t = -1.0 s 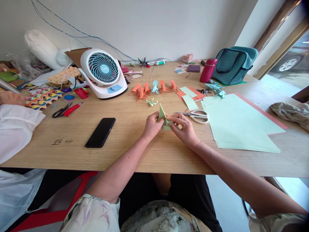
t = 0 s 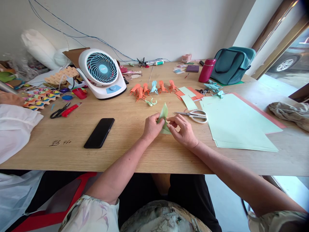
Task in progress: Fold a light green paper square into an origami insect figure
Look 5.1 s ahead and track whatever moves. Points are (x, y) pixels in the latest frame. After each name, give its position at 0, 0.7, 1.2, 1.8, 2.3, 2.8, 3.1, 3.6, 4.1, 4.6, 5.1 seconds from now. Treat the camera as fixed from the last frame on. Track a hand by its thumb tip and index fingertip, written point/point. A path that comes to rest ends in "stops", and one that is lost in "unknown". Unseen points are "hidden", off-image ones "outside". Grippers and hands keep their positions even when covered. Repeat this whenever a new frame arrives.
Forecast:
light green folded paper: (164, 118) (165, 121) (169, 126) (166, 129) (167, 128) (168, 127) (168, 127) (168, 127) (170, 127) stops
left hand: (163, 119)/(164, 123) (169, 120)/(171, 120) (173, 124)/(172, 129) (167, 126)/(169, 127) (169, 125)/(168, 125) (170, 124)/(170, 126) (169, 123)/(170, 124) (169, 122)/(168, 127) (168, 124)/(168, 125) (169, 125)/(168, 129) (170, 126)/(167, 129)
right hand: (168, 124)/(166, 122) (171, 121)/(169, 121) (171, 122)/(171, 120) (179, 120)/(177, 121) (182, 119)/(180, 121) (175, 123)/(174, 121) (175, 121)/(174, 121) (175, 120)/(174, 120) (179, 120)/(178, 122) (181, 123)/(177, 127) (180, 124)/(178, 128)

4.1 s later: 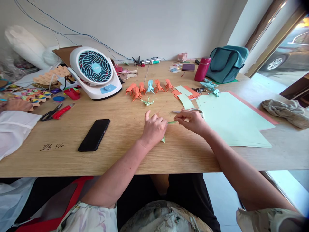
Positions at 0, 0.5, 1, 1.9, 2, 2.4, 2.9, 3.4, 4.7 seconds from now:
light green folded paper: (167, 127) (169, 128) (168, 128) (167, 129) (167, 129) (167, 132) (167, 132) (167, 132) (165, 134)
left hand: (165, 124)/(166, 125) (166, 125)/(165, 128) (167, 126)/(165, 129) (166, 123)/(167, 129) (167, 122)/(168, 128) (168, 123)/(171, 127) (168, 126)/(173, 125) (167, 126)/(170, 129) (165, 129)/(168, 129)
right hand: (176, 119)/(176, 121) (178, 122)/(175, 126) (177, 123)/(176, 127) (175, 120)/(170, 117) (172, 121)/(170, 120) (172, 120)/(171, 122) (172, 120)/(172, 123) (172, 124)/(170, 123) (174, 127)/(170, 123)

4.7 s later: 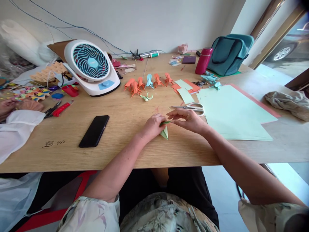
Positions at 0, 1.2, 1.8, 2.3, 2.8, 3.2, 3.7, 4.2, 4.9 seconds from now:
light green folded paper: (165, 129) (168, 135) (167, 136) (166, 136) (171, 128) (171, 127) (177, 128) (176, 129) (173, 125)
left hand: (165, 125)/(167, 125) (164, 128)/(167, 129) (162, 130)/(168, 131) (165, 130)/(166, 129) (172, 126)/(167, 126) (171, 123)/(169, 125) (173, 125)/(172, 127) (173, 127)/(172, 129) (169, 123)/(167, 126)
right hand: (172, 122)/(169, 118) (176, 147)/(170, 142) (177, 146)/(170, 143) (179, 143)/(171, 143) (176, 130)/(173, 130) (175, 126)/(170, 126) (175, 128)/(174, 128) (177, 129)/(176, 130) (180, 126)/(179, 121)

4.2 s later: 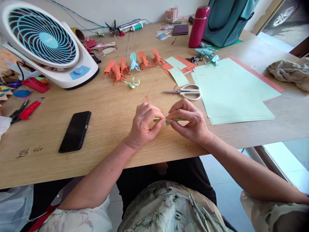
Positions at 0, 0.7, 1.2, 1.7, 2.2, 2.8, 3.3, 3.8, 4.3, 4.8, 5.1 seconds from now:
light green folded paper: (168, 121) (165, 115) (164, 116) (164, 117) (165, 116) (167, 117) (167, 118) (166, 118) (160, 125) (158, 125) (157, 124)
left hand: (165, 118)/(163, 120) (159, 114)/(157, 118) (159, 114)/(157, 118) (162, 116)/(160, 120) (160, 115)/(158, 119) (164, 116)/(163, 117) (167, 118)/(165, 119) (166, 118)/(165, 121) (170, 118)/(166, 121) (168, 118)/(167, 120) (161, 111)/(160, 116)
right hand: (170, 120)/(168, 122) (173, 116)/(171, 110) (174, 114)/(174, 114) (172, 115)/(170, 116) (177, 113)/(178, 113) (171, 117)/(171, 119) (166, 122)/(169, 126) (169, 119)/(170, 118) (169, 119)/(168, 119) (170, 119)/(170, 119) (169, 123)/(166, 117)

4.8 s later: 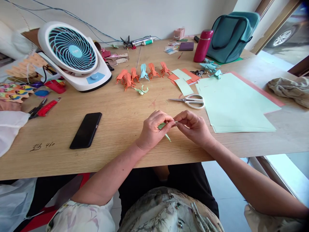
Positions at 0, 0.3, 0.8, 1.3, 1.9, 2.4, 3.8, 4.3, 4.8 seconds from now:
light green folded paper: (165, 129) (164, 128) (165, 125) (164, 124) (167, 130) (170, 131) (171, 122) (168, 120) (167, 121)
left hand: (175, 122)/(174, 124) (168, 116)/(167, 120) (166, 114)/(165, 118) (163, 112)/(161, 117) (168, 118)/(166, 122) (171, 123)/(172, 124) (170, 121)/(172, 122) (169, 118)/(168, 120) (168, 118)/(168, 121)
right hand: (176, 124)/(176, 123) (175, 127)/(173, 121) (170, 132)/(166, 129) (167, 139)/(163, 132) (171, 123)/(173, 125) (173, 121)/(177, 119) (173, 123)/(176, 123) (177, 119)/(178, 121) (172, 121)/(174, 122)

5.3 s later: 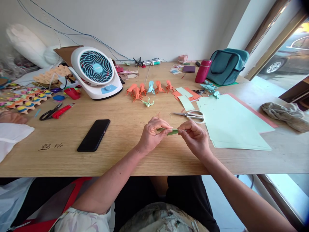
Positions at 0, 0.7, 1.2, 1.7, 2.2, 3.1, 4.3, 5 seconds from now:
light green folded paper: (171, 131) (173, 133) (167, 130) (165, 129) (168, 140) (170, 120) (173, 128) (170, 131)
left hand: (173, 130)/(172, 131) (172, 131)/(172, 133) (168, 127)/(167, 127) (162, 122)/(160, 126) (169, 132)/(167, 136) (165, 122)/(165, 122) (169, 129)/(173, 119) (171, 128)/(174, 122)
right hand: (180, 130)/(180, 134) (177, 132)/(175, 135) (178, 131)/(181, 136) (177, 132)/(180, 137) (171, 136)/(173, 140) (175, 129)/(177, 135) (174, 130)/(178, 120) (177, 130)/(172, 122)

